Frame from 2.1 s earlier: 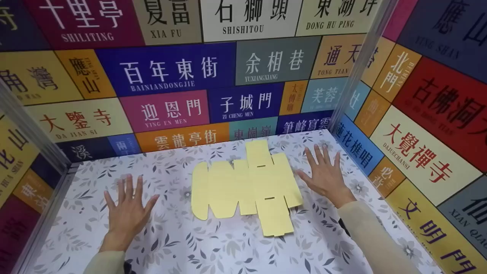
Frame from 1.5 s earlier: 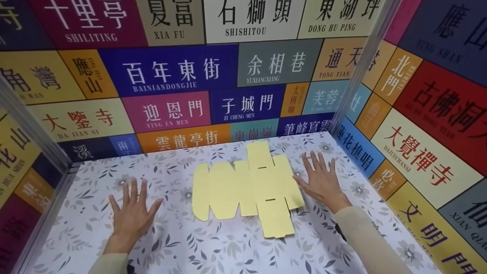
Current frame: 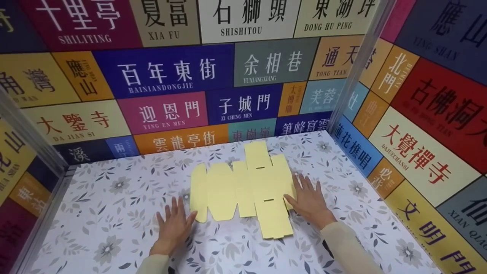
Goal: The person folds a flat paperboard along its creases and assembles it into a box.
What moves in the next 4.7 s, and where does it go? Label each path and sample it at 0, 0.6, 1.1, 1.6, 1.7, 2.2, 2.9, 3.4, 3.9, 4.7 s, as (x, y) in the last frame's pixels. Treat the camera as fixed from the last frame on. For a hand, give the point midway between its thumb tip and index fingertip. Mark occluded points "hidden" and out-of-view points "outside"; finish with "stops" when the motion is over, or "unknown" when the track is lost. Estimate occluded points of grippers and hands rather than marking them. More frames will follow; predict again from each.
yellow paperboard box blank: (247, 190) (246, 190) (246, 190) (248, 192) (249, 192) (245, 187) (242, 179) (236, 179) (233, 177) (227, 183)
left hand: (192, 200) (191, 199) (194, 199) (198, 203) (200, 204) (200, 212) (208, 218) (224, 224) (239, 226) (242, 232)
right hand: (294, 181) (295, 182) (297, 182) (301, 182) (301, 182) (296, 172) (285, 144) (272, 135) (257, 129) (247, 134)

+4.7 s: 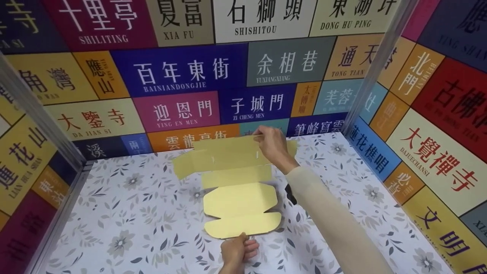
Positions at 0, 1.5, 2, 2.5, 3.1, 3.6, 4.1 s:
yellow paperboard box blank: (238, 183) (238, 187) (238, 189) (238, 190) (242, 196) stops
left hand: (252, 233) (247, 202) (247, 203) (246, 203) (243, 199) stops
right hand: (259, 134) (259, 140) (261, 146) (261, 147) (260, 159) (260, 161) (255, 173)

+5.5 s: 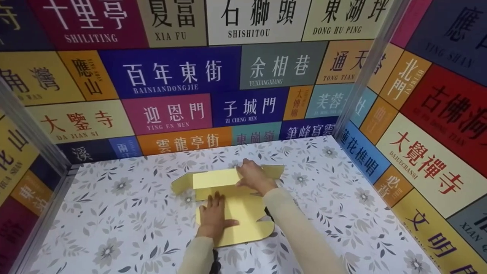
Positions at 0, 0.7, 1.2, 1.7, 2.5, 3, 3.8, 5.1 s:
left hand: (236, 204) (235, 206) (213, 180) (217, 181) (216, 178) (215, 178) (200, 185) (206, 184)

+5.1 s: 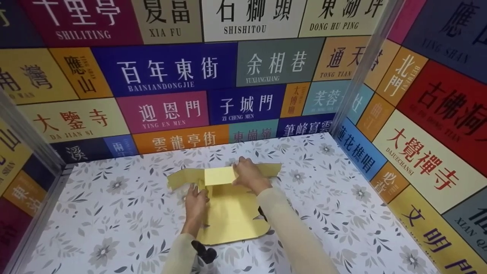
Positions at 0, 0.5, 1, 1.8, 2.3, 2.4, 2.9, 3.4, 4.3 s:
left hand: (203, 183) (208, 182) (209, 185) (214, 187) (211, 194) (211, 194) (209, 188) (179, 184) (182, 181)

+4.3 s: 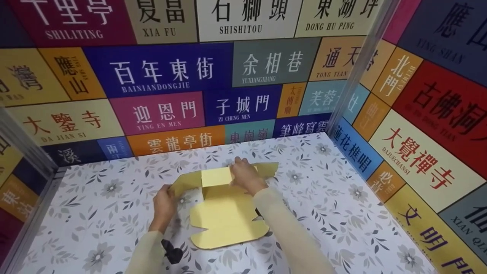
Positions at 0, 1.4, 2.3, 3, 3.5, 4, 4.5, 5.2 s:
left hand: (178, 184) (193, 193) (209, 189) (208, 184) (206, 178) (209, 183) (213, 182) (206, 178)

